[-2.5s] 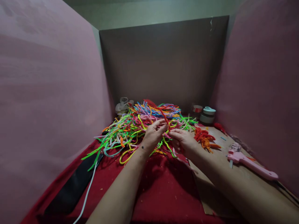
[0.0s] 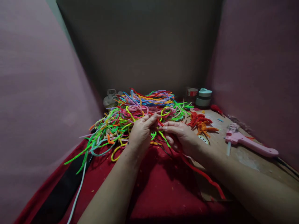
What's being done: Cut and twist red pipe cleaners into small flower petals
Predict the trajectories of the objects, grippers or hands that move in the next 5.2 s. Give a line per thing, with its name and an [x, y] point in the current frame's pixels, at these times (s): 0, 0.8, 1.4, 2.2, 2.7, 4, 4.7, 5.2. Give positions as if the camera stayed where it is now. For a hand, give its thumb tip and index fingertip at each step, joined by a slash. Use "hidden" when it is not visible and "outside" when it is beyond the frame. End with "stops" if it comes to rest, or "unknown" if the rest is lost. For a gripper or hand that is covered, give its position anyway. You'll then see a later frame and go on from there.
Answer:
long red pipe cleaner: [187, 162] [183, 164] [181, 169] [180, 161] [188, 167] [183, 159] [182, 162] [181, 164]
red-handled scissors: [130, 152] [130, 152] [130, 152] [130, 152] [127, 154] [151, 132] [151, 134] [152, 136]
left hand: [159, 115]/[161, 117] [162, 120]/[160, 126] [161, 122]/[156, 128] [123, 154]/[124, 157] [115, 162]/[119, 158] [144, 140]/[150, 132] [143, 142]/[148, 133] [143, 146]/[149, 135]
right hand: [162, 128]/[165, 132] [164, 129]/[165, 129] [163, 132]/[166, 132] [162, 133]/[161, 132] [160, 134]/[162, 135] [169, 122]/[169, 121] [166, 125]/[166, 124] [165, 127]/[166, 126]

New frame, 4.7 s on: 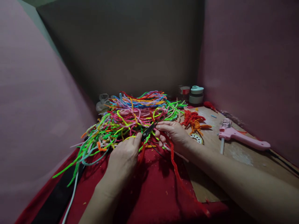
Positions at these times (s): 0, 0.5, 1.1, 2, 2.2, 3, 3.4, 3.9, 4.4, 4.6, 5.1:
long red pipe cleaner: [174, 164] [173, 167] [170, 171] [174, 167] [176, 166] [145, 153] [142, 150] [142, 141] [142, 144] [138, 146] [129, 140]
red-handled scissors: [143, 138] [145, 139] [147, 141] [132, 141] [133, 144] [101, 135] [99, 135] [125, 137] [128, 136] [119, 138] [111, 136]
left hand: [136, 147]/[141, 136] [136, 151]/[142, 138] [138, 151]/[144, 137] [131, 148]/[132, 144] [132, 150]/[131, 149] [120, 135]/[110, 127] [118, 133]/[110, 128] [142, 143]/[135, 129] [142, 143]/[137, 131] [135, 140]/[130, 129] [128, 139]/[124, 130]
right hand: [156, 128]/[157, 126] [156, 129]/[157, 128] [157, 130]/[158, 129] [154, 127]/[155, 128] [154, 127]/[154, 129] [146, 157]/[146, 159] [145, 156]/[145, 159] [146, 148]/[147, 152] [144, 157]/[146, 159] [144, 157]/[145, 156] [146, 155]/[146, 153]

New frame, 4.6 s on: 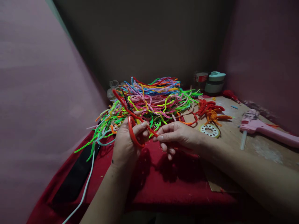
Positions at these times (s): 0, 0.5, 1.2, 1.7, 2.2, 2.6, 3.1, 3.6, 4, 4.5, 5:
long red pipe cleaner: [150, 130] [141, 123] [131, 117] [129, 115] [120, 112] [132, 111] [128, 111] [126, 109] [128, 111] [153, 95] [150, 105]
red-handled scissors: [131, 121] [125, 117] [123, 117] [124, 117] [139, 120] [139, 122] [136, 122] [135, 122] [136, 122] [130, 126] [155, 125]
left hand: [148, 123]/[142, 113] [141, 122]/[137, 113] [140, 123]/[136, 114] [139, 123]/[135, 114] [156, 126]/[148, 116] [153, 127]/[147, 121] [149, 126]/[145, 123] [150, 126]/[145, 124] [151, 125]/[147, 120] [144, 125]/[138, 114] [149, 133]/[154, 121]
right hand: [157, 140]/[158, 141] [159, 140]/[159, 138] [157, 140]/[161, 142] [159, 125]/[167, 130] [158, 128]/[167, 132] [163, 137]/[160, 141] [158, 134]/[159, 133] [159, 134]/[161, 132] [159, 131]/[158, 132] [169, 113]/[169, 113] [169, 117]/[168, 118]

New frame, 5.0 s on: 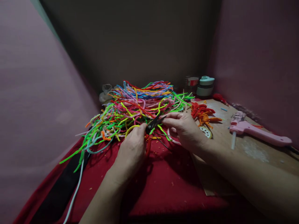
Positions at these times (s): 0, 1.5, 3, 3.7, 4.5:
long red pipe cleaner: [143, 110] [143, 114] [136, 118] [140, 118] [139, 120]

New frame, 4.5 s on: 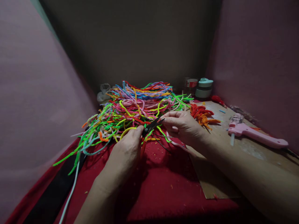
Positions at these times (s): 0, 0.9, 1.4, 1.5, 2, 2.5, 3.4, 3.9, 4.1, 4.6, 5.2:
long red pipe cleaner: [138, 121] [138, 119] [140, 115] [140, 115] [140, 114] [140, 115] [142, 116] [143, 115] [144, 114] [155, 109] [117, 104]
red-handled scissors: [145, 133] [146, 133] [145, 131] [146, 131] [145, 132] [146, 132] [147, 131] [147, 131] [147, 130] [143, 135] [142, 149]
left hand: [139, 140]/[145, 129] [141, 140]/[146, 132] [138, 140]/[144, 128] [139, 140]/[144, 128] [137, 140]/[143, 129] [140, 142]/[145, 131] [142, 139]/[146, 129] [142, 142]/[146, 131] [143, 142]/[147, 130] [140, 142]/[143, 135] [151, 116]/[153, 117]
right hand: [162, 122]/[165, 123] [162, 118]/[165, 121] [162, 117]/[163, 119] [162, 117]/[163, 118] [163, 117]/[164, 118] [163, 118]/[164, 118] [166, 115]/[169, 116] [167, 111]/[168, 113] [168, 110]/[168, 111] [177, 100]/[181, 102] [160, 119]/[159, 123]

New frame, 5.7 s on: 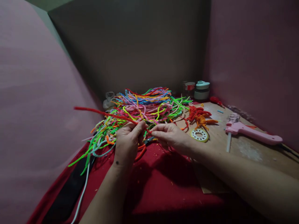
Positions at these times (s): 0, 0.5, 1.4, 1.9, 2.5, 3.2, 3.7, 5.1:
long red pipe cleaner: [117, 116] [119, 115] [113, 116] [123, 118] [131, 113] [134, 114] [134, 115] [126, 101]
left hand: [146, 122]/[147, 129] [150, 126]/[149, 133] [134, 117]/[135, 124] [134, 118]/[137, 121] [148, 126]/[145, 133] [150, 129]/[141, 138] [148, 129]/[143, 137] [147, 127]/[148, 128]
right hand: [152, 132]/[151, 137] [149, 138]/[153, 144] [150, 146]/[153, 145] [150, 145]/[148, 146] [148, 142]/[150, 148] [151, 142]/[150, 147] [151, 142]/[150, 148] [151, 137]/[153, 137]

